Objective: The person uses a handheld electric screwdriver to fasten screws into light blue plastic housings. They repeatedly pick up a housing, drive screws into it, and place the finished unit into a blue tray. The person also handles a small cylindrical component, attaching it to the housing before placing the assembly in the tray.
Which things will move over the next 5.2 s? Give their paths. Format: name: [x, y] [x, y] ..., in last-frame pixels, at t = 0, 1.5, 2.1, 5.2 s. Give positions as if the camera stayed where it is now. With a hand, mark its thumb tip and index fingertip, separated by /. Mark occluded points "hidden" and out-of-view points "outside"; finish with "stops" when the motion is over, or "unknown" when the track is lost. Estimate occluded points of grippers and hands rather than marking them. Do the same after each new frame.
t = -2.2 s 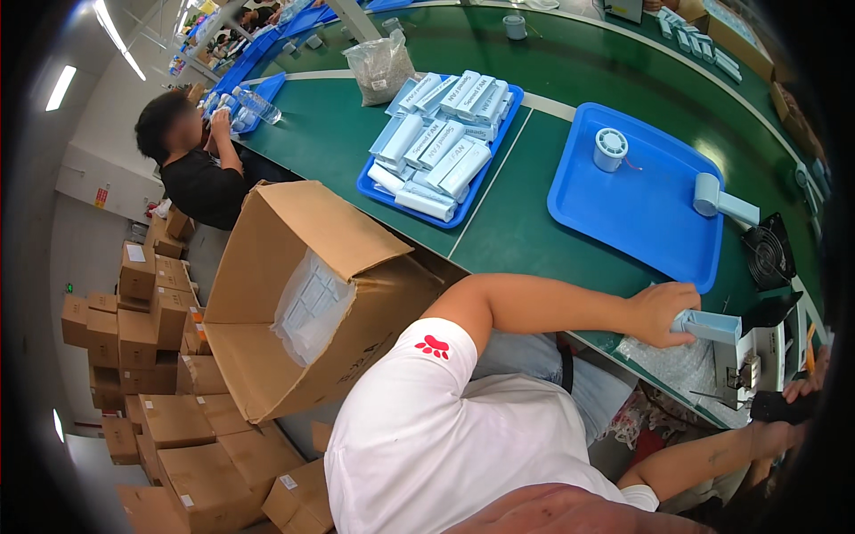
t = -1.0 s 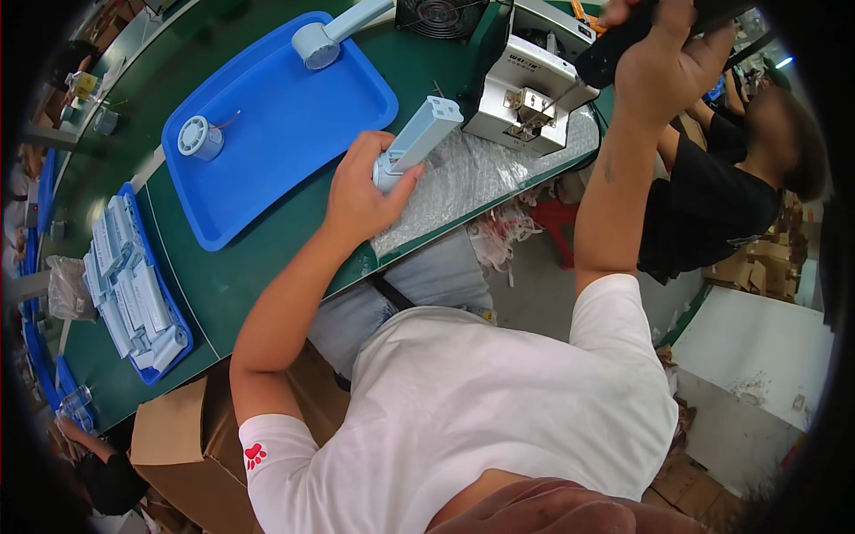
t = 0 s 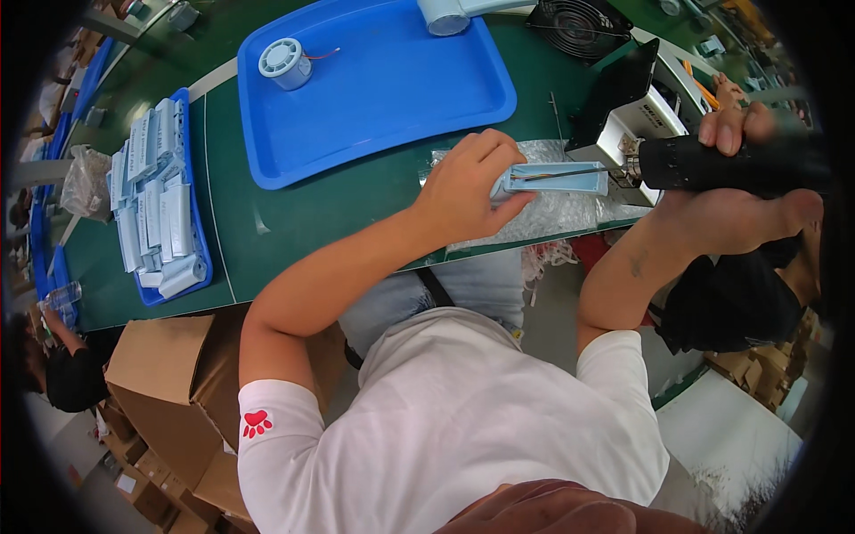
black electric screwdriver: [728, 163] [779, 169] [757, 107] [701, 159]
light blue handheld fan assembly: [548, 179] [532, 148] outside hidden
light blue handheld fan assembly: [461, 11] [461, 11] [461, 11] [553, 185]
left hand: [523, 195]/[520, 164] [517, 183]/[506, 151] outside [532, 208]/[530, 171]

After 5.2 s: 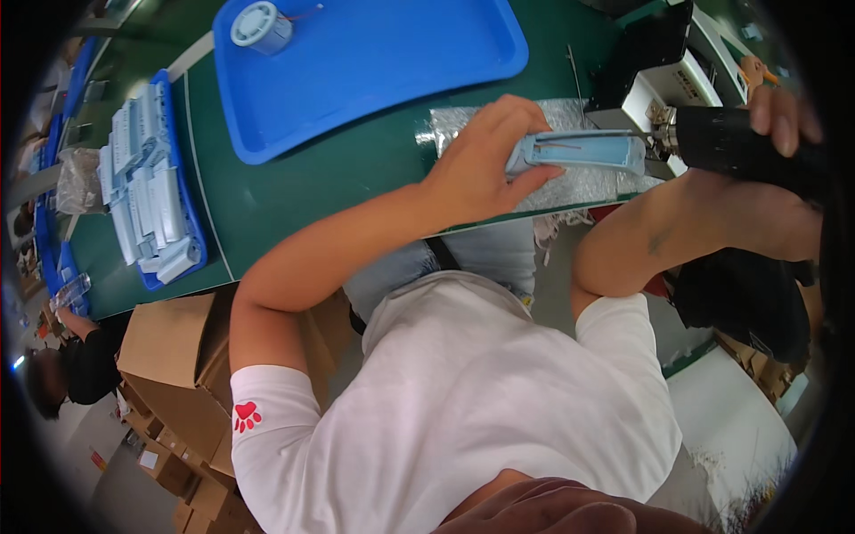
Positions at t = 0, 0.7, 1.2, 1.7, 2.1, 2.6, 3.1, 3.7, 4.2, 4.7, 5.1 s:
black electric screwdriver: [741, 144] [798, 141] [790, 170] [762, 133] [765, 148] [765, 155] [750, 163] [815, 220] [790, 148] [793, 169] [764, 194]
light blue handheld fan assembly: [572, 151] [560, 130] [560, 133] [571, 142] [571, 141] [573, 144] [575, 150] [560, 134] [558, 137] [572, 144] [578, 161]
left hand: [547, 173]/[545, 132] [536, 156]/[531, 116] [538, 161]/[531, 121] [546, 163]/[542, 123] [545, 166]/[542, 126] [545, 169]/[543, 126] [552, 173]/[546, 133] [533, 158]/[533, 117] [530, 160]/[531, 119] [542, 168]/[542, 124] [547, 179]/[552, 136]

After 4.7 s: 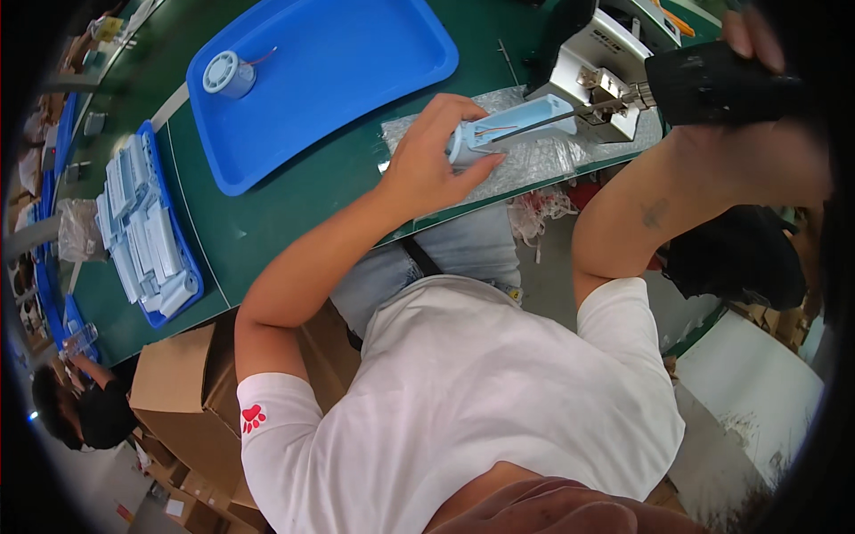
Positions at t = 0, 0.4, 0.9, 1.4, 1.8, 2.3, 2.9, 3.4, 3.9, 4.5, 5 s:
black electric screwdriver: [728, 84] [710, 124] [711, 140] [713, 133] [712, 147] hidden hidden hidden hidden hidden hidden
light blue handheld fan assembly: [510, 129] [527, 147] [531, 153] [533, 151] [529, 152] [472, 115] [458, 89] outside [752, 185] outside outside
left hand: [493, 160]/[483, 119] [499, 168]/[494, 127] [500, 170]/[495, 128] [502, 170]/[496, 127] [498, 169]/[490, 131] [477, 145]/[465, 111] [464, 121]/[447, 99] [355, 121]/[425, 84] [513, 184]/[544, 182] [520, 260]/[531, 238] [532, 269]/[532, 256]

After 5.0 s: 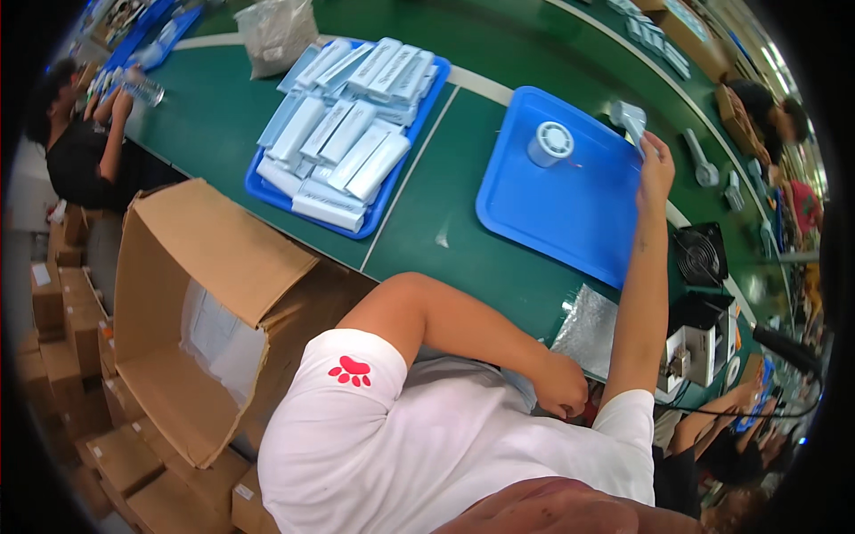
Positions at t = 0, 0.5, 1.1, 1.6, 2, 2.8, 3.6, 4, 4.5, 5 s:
light blue handheld fan assembly: [629, 123] [636, 141] stops
light blue cylindrical fan head: [549, 143] [549, 143] [549, 143] [544, 142] [659, 86] [705, 129] [704, 137] [707, 136] [701, 147] [706, 151]
light blue plastic handle housing: hidden [365, 173] [499, 118] [770, 215] [770, 249] [758, 202] [755, 223] [746, 216] [732, 203] [734, 205]
left hand: [556, 419]/[560, 411] [563, 419]/[567, 412] [548, 386]/[566, 374] [553, 170]/[546, 125] [671, 114]/[645, 29] [697, 179]/[682, 59] [690, 186]/[683, 80] [697, 187]/[693, 86] [684, 183]/[713, 106] [681, 177]/[715, 110]
right hand: [644, 138]/[649, 133] [394, 175]/[361, 156] [509, 148]/[509, 102] [740, 212]/[787, 192] [744, 228]/[784, 216] [730, 214]/[759, 171] [710, 207]/[759, 195] [711, 204]/[756, 196] [697, 192]/[750, 190] [692, 194]/[744, 187]

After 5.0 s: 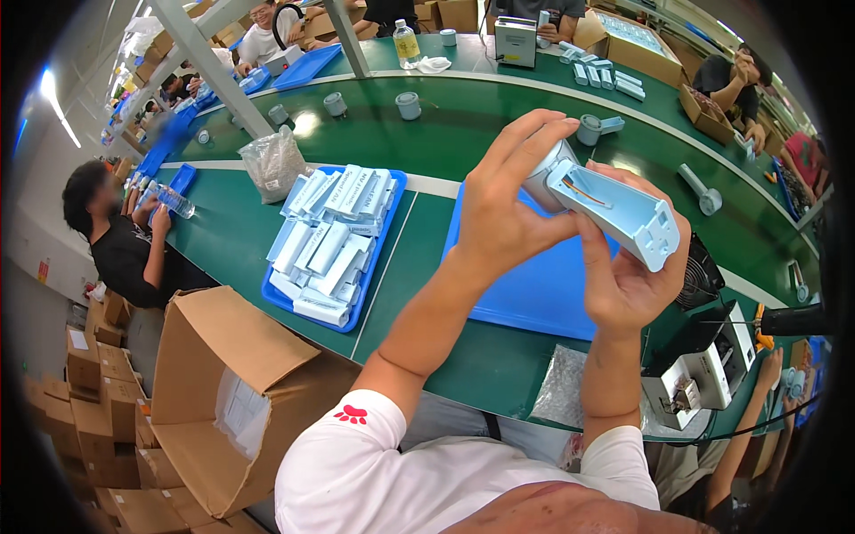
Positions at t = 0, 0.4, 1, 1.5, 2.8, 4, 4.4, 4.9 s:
light blue cylindrical fan head: [550, 176] [552, 175] [491, 200] [495, 209] stops
light blue plastic handle housing: [613, 211] [609, 212] [514, 168] [530, 197] stops
light blue cylindrical fan head: [409, 105] [409, 105] [409, 105] [409, 105] [297, 152] [497, 118] [507, 122] [554, 140]
light blue plastic handle housing: hidden hidden hidden hidden hidden [561, 215] [649, 170] [657, 183]
left hand: [587, 210]/[577, 126] [583, 204]/[573, 124] [514, 213]/[477, 180] [475, 135]/[447, 113] [271, 175]/[278, 143] [516, 119]/[460, 76] [545, 134]/[470, 61] [592, 176]/[543, 78]
right hand: [579, 223]/[627, 183] [576, 220]/[626, 181] [617, 189]/[645, 142] [639, 209]/[654, 166] [399, 207]/[392, 198] [551, 230]/[549, 172] [646, 191]/[664, 152] [642, 203]/[686, 155]

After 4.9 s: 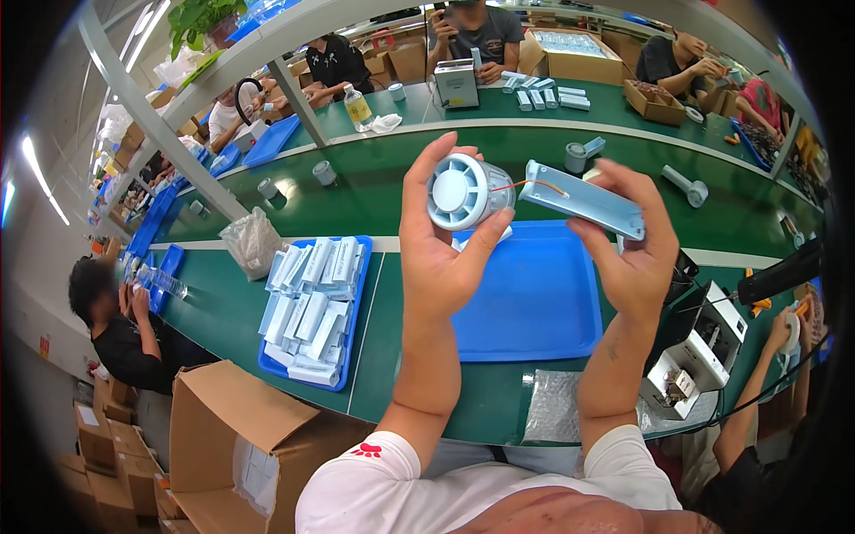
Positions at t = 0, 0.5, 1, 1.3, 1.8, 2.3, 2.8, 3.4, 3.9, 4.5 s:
light blue cylindrical fan head: [469, 192] [484, 195] [492, 202] [496, 204] [492, 204] [513, 220] [498, 268] [498, 259] stops
light blue plastic handle housing: [583, 200] [590, 219] [591, 225] [593, 228] [567, 231] [574, 207] [494, 232] [482, 220] stops
left hand: [509, 216]/[446, 138] [530, 238]/[476, 141] [534, 248]/[494, 150] [543, 255]/[502, 149] [540, 218]/[510, 154] [548, 258]/[532, 161] [397, 186]/[383, 155] [464, 166]/[465, 160] [362, 167]/[335, 152] [351, 159]/[330, 151]
right hand: [569, 224]/[599, 166] [571, 242]/[631, 166] [569, 248]/[621, 175] [568, 249]/[626, 184] [540, 254]/[600, 200] [550, 232]/[596, 170] [495, 238]/[484, 203] [475, 357]/[456, 341] [552, 361]/[521, 354] [520, 273]/[495, 244]

